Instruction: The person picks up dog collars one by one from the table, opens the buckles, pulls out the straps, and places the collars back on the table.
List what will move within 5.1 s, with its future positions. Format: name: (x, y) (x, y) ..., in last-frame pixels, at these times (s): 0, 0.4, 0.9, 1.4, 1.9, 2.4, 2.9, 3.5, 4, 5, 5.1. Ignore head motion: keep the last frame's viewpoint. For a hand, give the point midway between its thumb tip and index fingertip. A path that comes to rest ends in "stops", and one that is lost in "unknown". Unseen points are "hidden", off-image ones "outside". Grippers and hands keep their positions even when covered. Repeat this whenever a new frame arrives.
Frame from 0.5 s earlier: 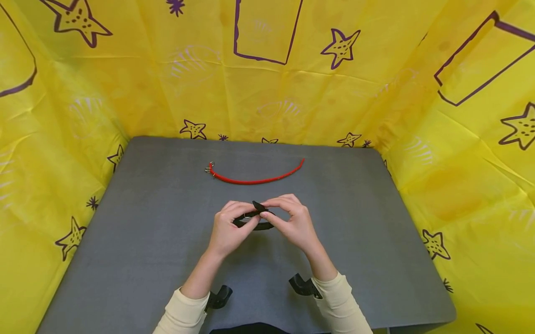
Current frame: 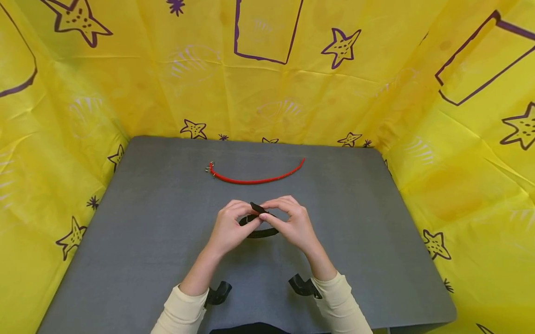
left hand: (258, 219) (258, 223) (256, 222) (257, 219) (257, 217) (255, 216) (255, 215) (254, 215) (251, 212) (246, 210) (246, 210)

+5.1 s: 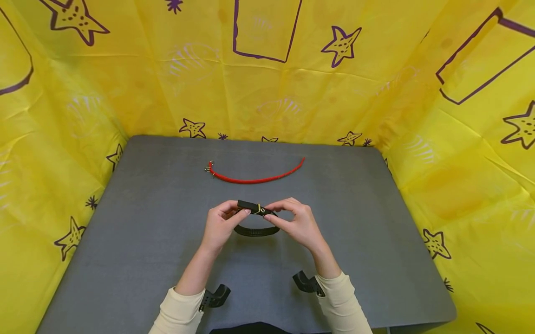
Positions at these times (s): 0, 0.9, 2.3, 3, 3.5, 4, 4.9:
black dog collar: (256, 232) (255, 232) (258, 234) (261, 218) (261, 211) stops
left hand: (246, 210) (238, 204) (219, 203) (201, 202) stops
right hand: (264, 216) (272, 214) (293, 205) (311, 201) (311, 202) (306, 203) (303, 201)

